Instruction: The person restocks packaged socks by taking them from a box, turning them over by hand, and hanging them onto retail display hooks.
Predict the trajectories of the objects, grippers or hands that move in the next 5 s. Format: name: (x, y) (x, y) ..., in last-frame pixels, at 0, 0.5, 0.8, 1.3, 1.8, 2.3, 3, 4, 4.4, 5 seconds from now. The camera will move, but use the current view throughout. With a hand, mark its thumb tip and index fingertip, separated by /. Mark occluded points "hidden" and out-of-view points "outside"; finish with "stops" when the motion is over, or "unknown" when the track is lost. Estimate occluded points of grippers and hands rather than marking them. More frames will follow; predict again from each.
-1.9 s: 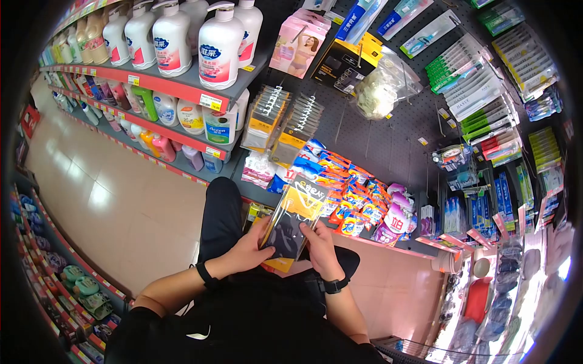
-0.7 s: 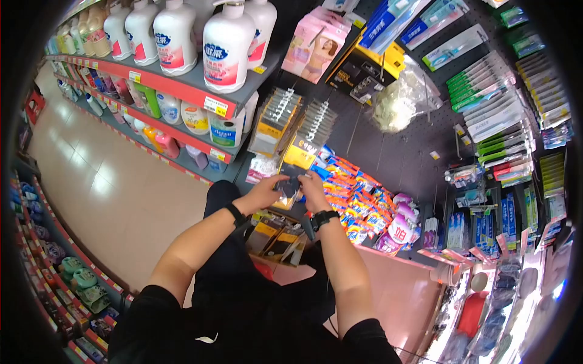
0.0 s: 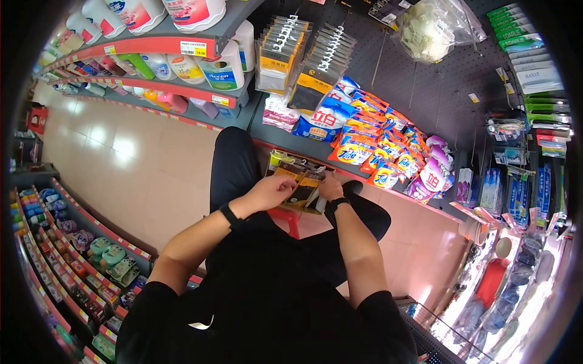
white sock pack: hidden (316, 193) (318, 195) (324, 192) (321, 203) (324, 202) (309, 170) (310, 117) (311, 104) (309, 95)
left hand: (291, 190)/(294, 184) (285, 204)/(288, 201) (292, 207)/(296, 204) (301, 224)/(308, 195) (286, 223)/(295, 216) (299, 252)/(306, 239) (290, 221)/(294, 213) (294, 153)/(296, 150) (281, 162)/(278, 146) (277, 189)/(280, 185)
right hand: (321, 182)/(323, 171) (323, 186)/(324, 179) (327, 193)/(325, 188) (359, 213)/(356, 202) (345, 211)/(351, 195) (348, 208)/(342, 197) (311, 195)/(309, 182) (311, 127)/(308, 120) (312, 115)/(311, 115) (314, 77)/(332, 59)

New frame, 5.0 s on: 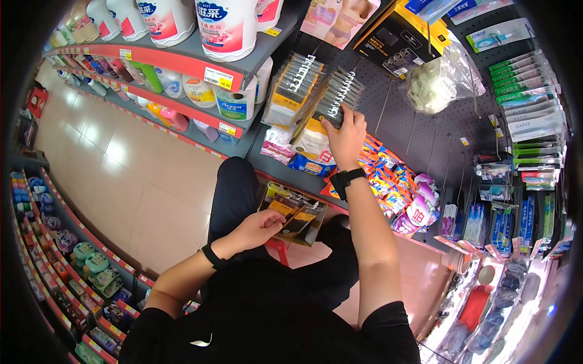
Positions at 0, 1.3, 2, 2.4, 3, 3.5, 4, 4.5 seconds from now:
white sock pack: (314, 135) (325, 120) stops
black sock pack with white sticker: hidden (303, 223) (303, 222) (329, 236) (345, 268) (342, 265) (336, 258) (329, 253)
left hand: (281, 226)/(284, 222) (281, 229)/(283, 226) (288, 242)/(289, 238) (296, 245)/(296, 230) (303, 285)/(310, 270) (302, 288)/(305, 280) (300, 283)/(301, 276) (298, 282)/(300, 274)
right hand: (325, 122)/(343, 106) (319, 188)/(323, 186) (309, 220)/(310, 211) (329, 230)/(332, 220) (365, 243)/(356, 232) (353, 249)/(347, 240) (345, 251)/(341, 238) (339, 246)/(337, 233)

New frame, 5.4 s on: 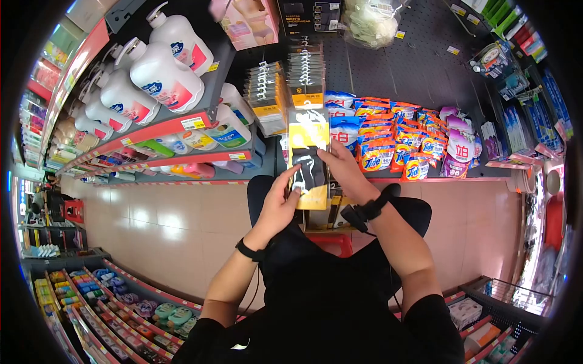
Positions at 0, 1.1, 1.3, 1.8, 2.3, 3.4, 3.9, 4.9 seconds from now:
black sock pack with white sticker: (309, 160) (310, 114) stops
gray sock pack: (321, 208) (321, 208) (321, 208) (323, 209) (342, 203) (350, 221) (350, 216) (336, 210)
left hand: (299, 192)/(299, 167) (299, 157)/(301, 144) (314, 188)/(319, 182) (313, 220)/(319, 215) (318, 219)/(311, 195) (339, 270)/(343, 256) (333, 265)/(335, 256) (326, 257)/(329, 252)
right hand: (319, 154)/(316, 146) (329, 136)/(334, 132) (340, 178)/(341, 175) (333, 204)/(331, 197) (356, 188)/(355, 183) (373, 211)/(367, 206) (370, 210)/(364, 207) (352, 204)/(346, 197)

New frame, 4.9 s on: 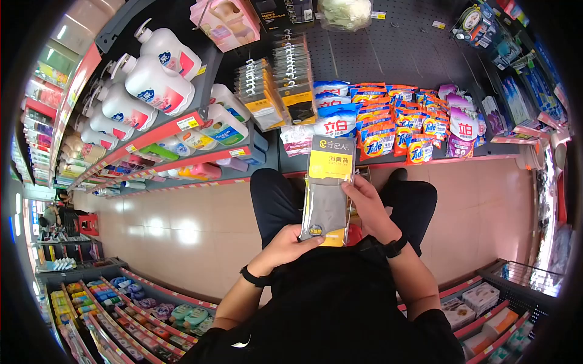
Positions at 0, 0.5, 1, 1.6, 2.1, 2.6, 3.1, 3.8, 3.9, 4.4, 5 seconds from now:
gray sock pack: (328, 191) (302, 157) (295, 132) (300, 123) (300, 109) stops
black sock pack: hidden hidden (331, 196) (331, 196) (331, 196) (331, 196) (331, 200) (342, 202) (341, 206) (339, 202) (320, 189)
left hand: (322, 240)/(325, 236) (303, 195)/(306, 201) (292, 159)/(300, 173) (295, 164)/(289, 158) (298, 199)/(302, 194) (304, 211)/(307, 206) (310, 215)/(313, 210) (328, 242)/(332, 227) (330, 249)/(335, 238) (331, 251)/(335, 246) (313, 224)/(313, 204)
right hand: (344, 185)/(338, 178) (316, 150)/(311, 144) (307, 123)/(303, 122) (304, 114)/(302, 115) (319, 123)/(322, 125) (341, 186)/(334, 173) (340, 193)/(336, 187) (372, 160)/(363, 159) (371, 168)/(361, 165) (358, 186)/(349, 178) (331, 180)/(325, 172)

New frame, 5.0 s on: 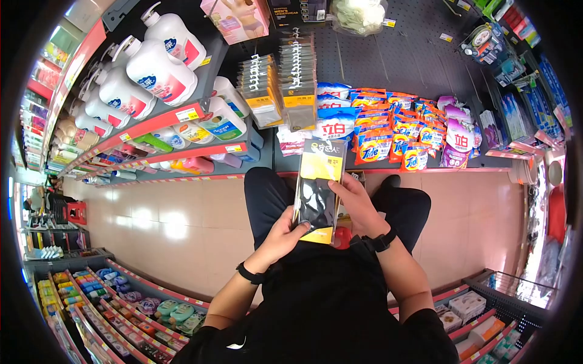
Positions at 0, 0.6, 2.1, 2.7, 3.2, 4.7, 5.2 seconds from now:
black sock pack: (319, 191) (297, 138) (299, 107) stops
left hand: (310, 226)/(311, 207) (292, 172)/(286, 145) (299, 99)/(294, 78) (302, 67)/(300, 59) (301, 58)/(299, 48) (304, 216)/(309, 209) (307, 215)/(301, 195)
right hand: (331, 184)/(325, 174) (304, 131)/(301, 121) (300, 89)/(315, 90) (341, 162)/(343, 154) (363, 204)/(362, 199) (356, 189)/(356, 184) (358, 165)/(359, 161)

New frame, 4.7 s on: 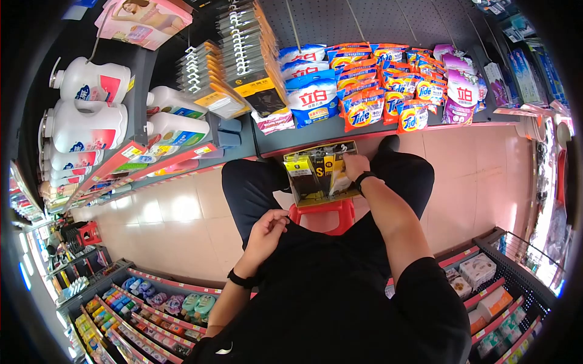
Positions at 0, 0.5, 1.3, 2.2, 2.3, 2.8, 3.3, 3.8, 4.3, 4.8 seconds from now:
white sock pack: (342, 177) (322, 198) (309, 224) (252, 162) (247, 154) (253, 130) (258, 105) (257, 100) stops
left hand: (283, 223)/(289, 214) (284, 226)/(274, 205) (306, 274)/(310, 258) (257, 206)/(247, 180) (251, 197)/(240, 170) (256, 167)/(249, 146) (265, 193)/(262, 179) (275, 218)/(278, 212) (286, 221)/(289, 214) (279, 222)/(283, 217)
right hand: (348, 165)/(347, 159) (333, 167)/(335, 159) (331, 204)/(320, 192) (266, 143)/(263, 131) (262, 133)/(260, 122) (268, 113)/(266, 110) (269, 91)/(270, 96) (312, 138)/(311, 139) (342, 170)/(341, 162) (346, 164)/(341, 153)

